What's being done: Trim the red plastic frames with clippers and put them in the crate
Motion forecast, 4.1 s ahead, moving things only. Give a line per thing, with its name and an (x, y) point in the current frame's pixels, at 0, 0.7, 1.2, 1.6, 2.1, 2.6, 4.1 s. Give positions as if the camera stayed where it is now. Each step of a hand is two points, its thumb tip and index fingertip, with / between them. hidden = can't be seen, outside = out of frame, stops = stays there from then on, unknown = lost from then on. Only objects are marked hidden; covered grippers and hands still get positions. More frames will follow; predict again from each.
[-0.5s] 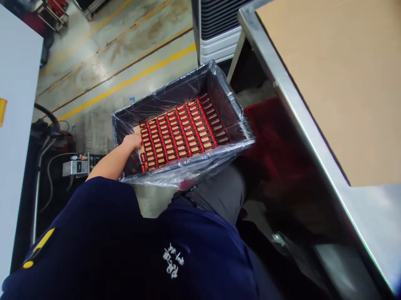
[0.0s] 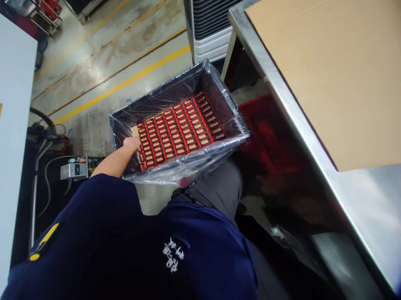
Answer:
left hand: (145, 146)/(143, 142) outside outside outside outside outside outside

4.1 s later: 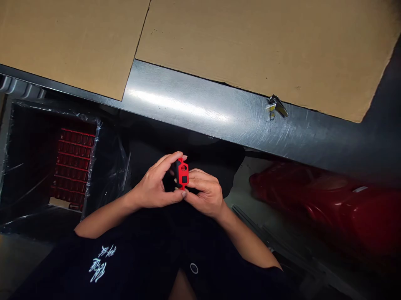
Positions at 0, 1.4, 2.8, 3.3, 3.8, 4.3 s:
red and black plastic frame: (182, 174) (187, 182) (184, 181) (187, 181) (176, 177) (175, 180)
left hand: (186, 193)/(186, 152) (189, 190)/(173, 182) (187, 196)/(189, 159) (187, 202)/(189, 158) (179, 197)/(181, 157) (181, 206)/(175, 158)
right hand: (179, 187)/(176, 188) (187, 189)/(188, 176) (197, 174)/(186, 175) (189, 183)/(187, 181) (214, 170)/(206, 160) (260, 123)/(287, 110)

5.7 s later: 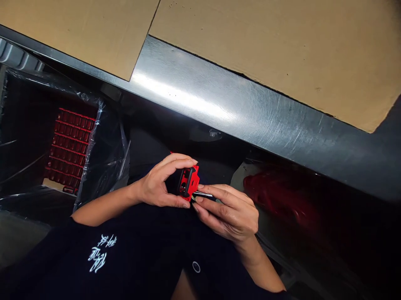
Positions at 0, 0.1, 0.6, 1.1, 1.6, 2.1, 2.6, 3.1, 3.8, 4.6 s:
red and black plastic frame: (189, 182) (189, 182) (189, 181) (187, 180) (186, 178) (172, 169) (174, 171) (180, 176) (181, 175) (190, 183)
metal nail clippers: (203, 195) (203, 195) (202, 196) (199, 196) (195, 194) (272, 108) (278, 99) (278, 99) (259, 130) (202, 197)
left hand: (188, 211)/(196, 162) (188, 212)/(195, 162) (188, 212)/(196, 163) (187, 211)/(195, 162) (187, 209)/(192, 163) (176, 196)/(174, 147) (177, 197)/(174, 151) (181, 201)/(183, 154) (185, 202)/(188, 157) (188, 214)/(195, 167)
right hand: (196, 202)/(196, 201) (196, 202)/(196, 201) (195, 202)/(195, 202) (192, 203)/(191, 203) (193, 202)/(189, 201) (259, 118)/(271, 115) (263, 128)/(268, 127) (194, 175)/(190, 172) (255, 137)/(261, 127) (195, 202)/(193, 202)

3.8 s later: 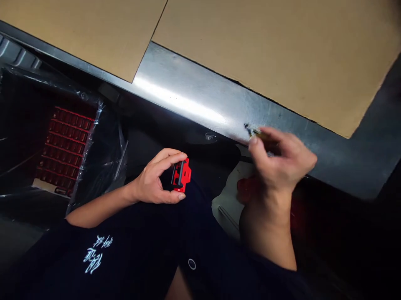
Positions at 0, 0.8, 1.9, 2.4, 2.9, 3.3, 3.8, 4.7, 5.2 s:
red and black plastic frame: (181, 174) (189, 182) (186, 182) (179, 172) (162, 169) (168, 171) (182, 182) (186, 191) (184, 192)
metal nail clippers: (254, 133) (202, 194) (195, 195) (194, 185) (267, 116) (271, 111) stops
left hand: (184, 200)/(188, 156) (187, 212)/(195, 166) (183, 209)/(193, 166) (178, 198)/(177, 149) (163, 192)/(165, 147) (172, 194)/(171, 151) (176, 198)/(183, 155) (176, 207)/(190, 161) (176, 206)/(189, 162)
right hand: (250, 139)/(255, 131) (194, 201)/(192, 200) (194, 205)/(190, 204) (197, 196)/(195, 194) (258, 120)/(272, 110) (256, 132)/(262, 126) (175, 192)/(178, 194) (176, 197)/(178, 194) (176, 202)/(175, 193)

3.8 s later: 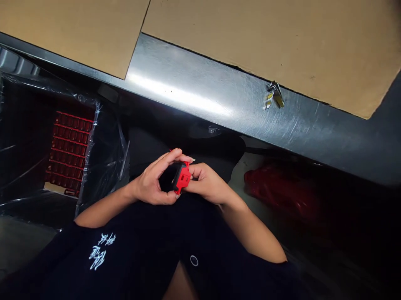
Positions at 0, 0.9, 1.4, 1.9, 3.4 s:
red and black plastic frame: (182, 178) (186, 187) (185, 188) (173, 176) (171, 176)
left hand: (178, 195)/(181, 150) (179, 204)/(189, 156) (178, 203)/(187, 157) (175, 195)/(175, 152) (176, 191)/(167, 167)
right hand: (176, 188)/(179, 190) (176, 193)/(180, 190) (177, 199)/(176, 190) (177, 186)/(173, 186) (180, 183)/(179, 186)

